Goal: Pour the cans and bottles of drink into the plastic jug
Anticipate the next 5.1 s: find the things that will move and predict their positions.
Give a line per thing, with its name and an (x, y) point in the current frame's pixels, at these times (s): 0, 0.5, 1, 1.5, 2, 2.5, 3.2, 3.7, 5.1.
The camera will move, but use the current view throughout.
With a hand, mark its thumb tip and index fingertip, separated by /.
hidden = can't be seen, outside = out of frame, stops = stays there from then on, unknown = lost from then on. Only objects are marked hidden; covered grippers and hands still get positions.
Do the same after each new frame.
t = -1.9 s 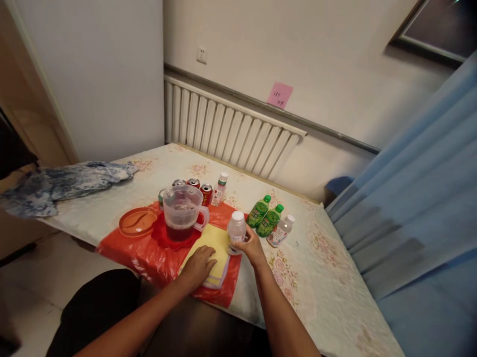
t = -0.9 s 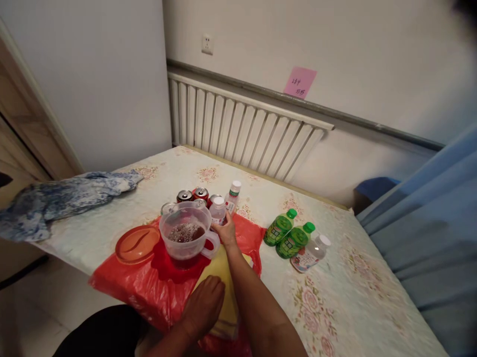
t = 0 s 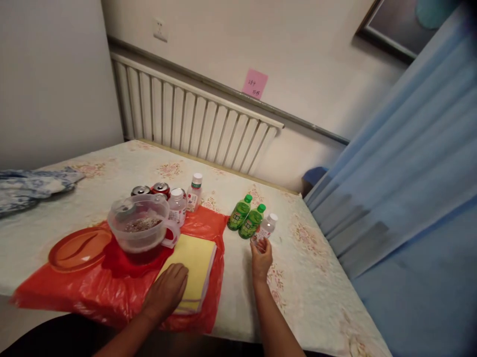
clear plastic bottle: (265, 230) (264, 231) (259, 251) (240, 293) (231, 303) (210, 239) (181, 204) (176, 198) (182, 205)
white bottle cap: (273, 218) (273, 218) (269, 236) (241, 281) (228, 295) (165, 287) (159, 291) hidden (154, 278)
left hand: (185, 275)/(188, 278) (186, 274)/(188, 277) (185, 274)/(187, 278) (230, 283)/(233, 255) (229, 299)/(235, 285) (180, 281)/(173, 283) (176, 287)/(171, 286) unknown
right hand: (254, 242)/(263, 237) (259, 232)/(266, 228) (254, 252)/(261, 247) (232, 299)/(240, 278) (223, 309)/(230, 289) (211, 246)/(211, 230) (194, 200)/(183, 192) (177, 195)/(170, 191) (194, 207)/(183, 194)

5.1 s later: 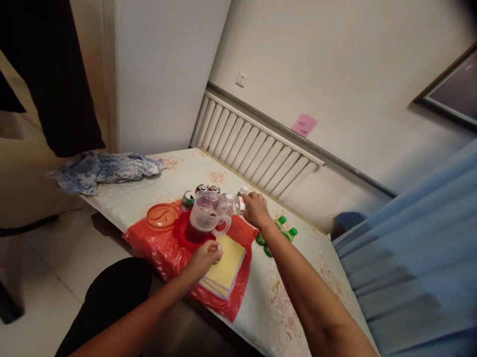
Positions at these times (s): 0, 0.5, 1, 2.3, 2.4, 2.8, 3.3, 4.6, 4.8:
clear plastic bottle: (238, 205) (243, 242) (246, 255) (237, 212) stops
white bottle cap: (219, 248) (227, 233) (239, 248) (244, 202) stops
green tea bottle: (286, 238) (286, 238) (286, 238) (286, 238) (286, 238) (286, 238) (285, 239) (265, 289) (265, 276)
green bottle cap: (294, 232) (294, 232) (294, 232) (294, 232) (294, 232) (294, 232) (294, 230) (261, 273) (237, 264)
left hand: (224, 252)/(220, 249) (227, 238)/(227, 227) (236, 250)/(242, 240) (222, 262)/(224, 263) (223, 263)/(225, 263) (224, 261)/(225, 261) (225, 261)/(224, 262) (254, 272)/(258, 268) (234, 267)/(238, 260)
right hand: (246, 209)/(240, 197) (245, 253)/(244, 234) (247, 262)/(247, 246) (233, 216)/(240, 209) (232, 217)/(240, 210) (258, 245)/(266, 241) (274, 240)/(281, 240) (255, 294)/(257, 282) (256, 283)/(259, 267)

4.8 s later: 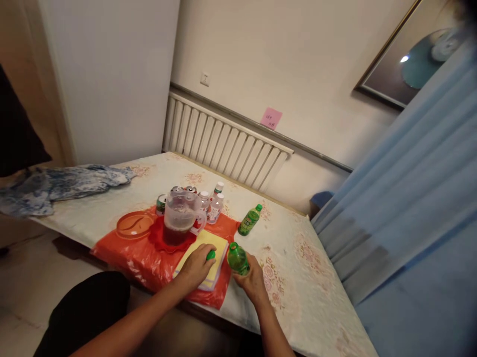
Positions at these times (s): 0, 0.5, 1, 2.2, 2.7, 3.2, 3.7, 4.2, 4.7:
green tea bottle: (238, 260) (226, 217) (218, 204) (214, 193) (214, 193) (217, 208) (222, 250) (226, 263) (227, 266)
green bottle cap: (211, 255) (191, 261) (188, 261) (188, 262) (186, 261) (190, 248) (203, 239) (214, 250) (220, 251)
left hand: (212, 259)/(217, 253) (195, 267)/(196, 262) (194, 268)/(196, 263) (195, 268)/(197, 259) (196, 266)/(194, 259) (197, 251)/(196, 245) (202, 243)/(204, 233) (212, 253)/(216, 245) (218, 256)/(225, 244)
right hand: (235, 270)/(237, 255) (231, 225)/(230, 209) (229, 205)/(221, 194) (211, 193)/(209, 189) (208, 192)/(208, 189) (221, 217)/(218, 203) (221, 261)/(221, 243) (225, 272)/(227, 253) (226, 276)/(226, 258)

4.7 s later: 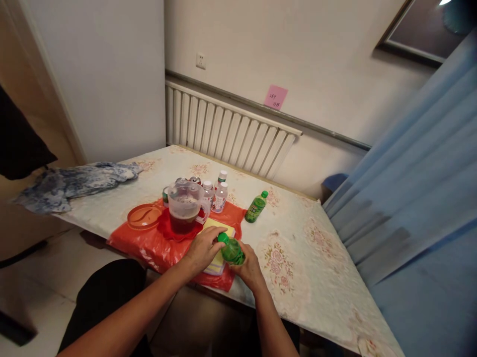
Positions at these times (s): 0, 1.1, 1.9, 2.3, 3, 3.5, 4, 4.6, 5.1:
green tea bottle: (233, 252) (235, 199) (232, 197) stops
green bottle cap: (221, 238) (241, 186) (238, 183) stops
green tea bottle: (256, 207) (256, 207) (256, 207) (257, 206) (251, 239) (248, 258) (248, 263) stops
green bottle cap: (265, 194) (265, 194) (265, 194) (265, 194) (256, 224) (250, 245) (246, 247) (242, 250) (240, 248)
left hand: (221, 243)/(228, 231) (212, 245)/(216, 242) (211, 244)/(216, 243) (212, 243)/(216, 242) (223, 238)/(225, 229) (243, 247)/(254, 242) (243, 254)/(252, 252) (243, 253)/(240, 249) (240, 255)/(250, 255)
right hand: (232, 262)/(231, 244) (231, 203)/(235, 197) (248, 215)/(256, 213) (250, 208)/(258, 206) (245, 247)/(253, 235) (244, 267)/(249, 248) (243, 272)/(249, 251) stops

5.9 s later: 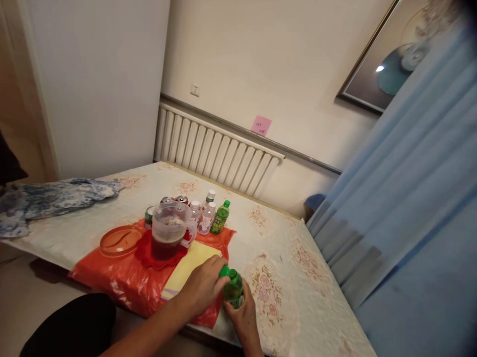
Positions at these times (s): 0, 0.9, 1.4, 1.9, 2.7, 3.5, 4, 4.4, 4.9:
green tea bottle: (233, 289) (234, 270) (235, 261) (213, 225) (211, 206) (201, 200) (200, 200) (200, 200) (204, 204)
green bottle cap: (224, 272) (205, 262) (203, 267) (200, 264) stops
left hand: (224, 277)/(227, 272) (205, 267)/(206, 265) (200, 271)/(204, 268) (199, 267)/(203, 265) stops

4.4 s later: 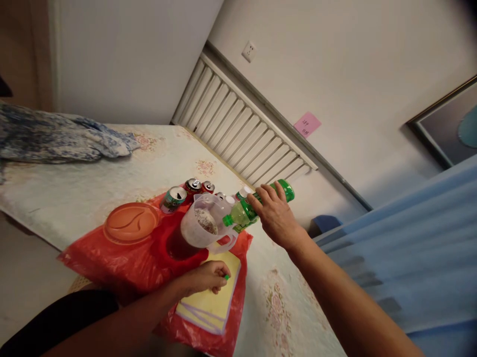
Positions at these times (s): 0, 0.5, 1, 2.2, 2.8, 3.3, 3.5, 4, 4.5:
green tea bottle: (256, 205) (254, 209) (254, 205) (247, 291) (242, 289) (241, 290) (242, 289) (251, 282) (251, 238)
green bottle cap: (227, 277) (227, 277) (226, 276) (231, 269) (228, 269) (227, 270) (229, 269) (247, 263) (266, 225)
left hand: (227, 285)/(228, 277) (227, 286)/(228, 277) (229, 286)/(228, 278) (231, 277)/(232, 268) (228, 277)/(232, 270) (228, 278)/(233, 270) (231, 277)/(235, 268) (235, 277)/(238, 262) (228, 279)/(231, 273)
right hand: (259, 205)/(247, 196) (262, 211)/(250, 198) (260, 210)/(254, 195) (248, 301)/(250, 282) (243, 300)/(246, 279) (242, 301)/(246, 280) (241, 299)/(246, 278) (246, 294)/(251, 271) (246, 243)/(251, 237)

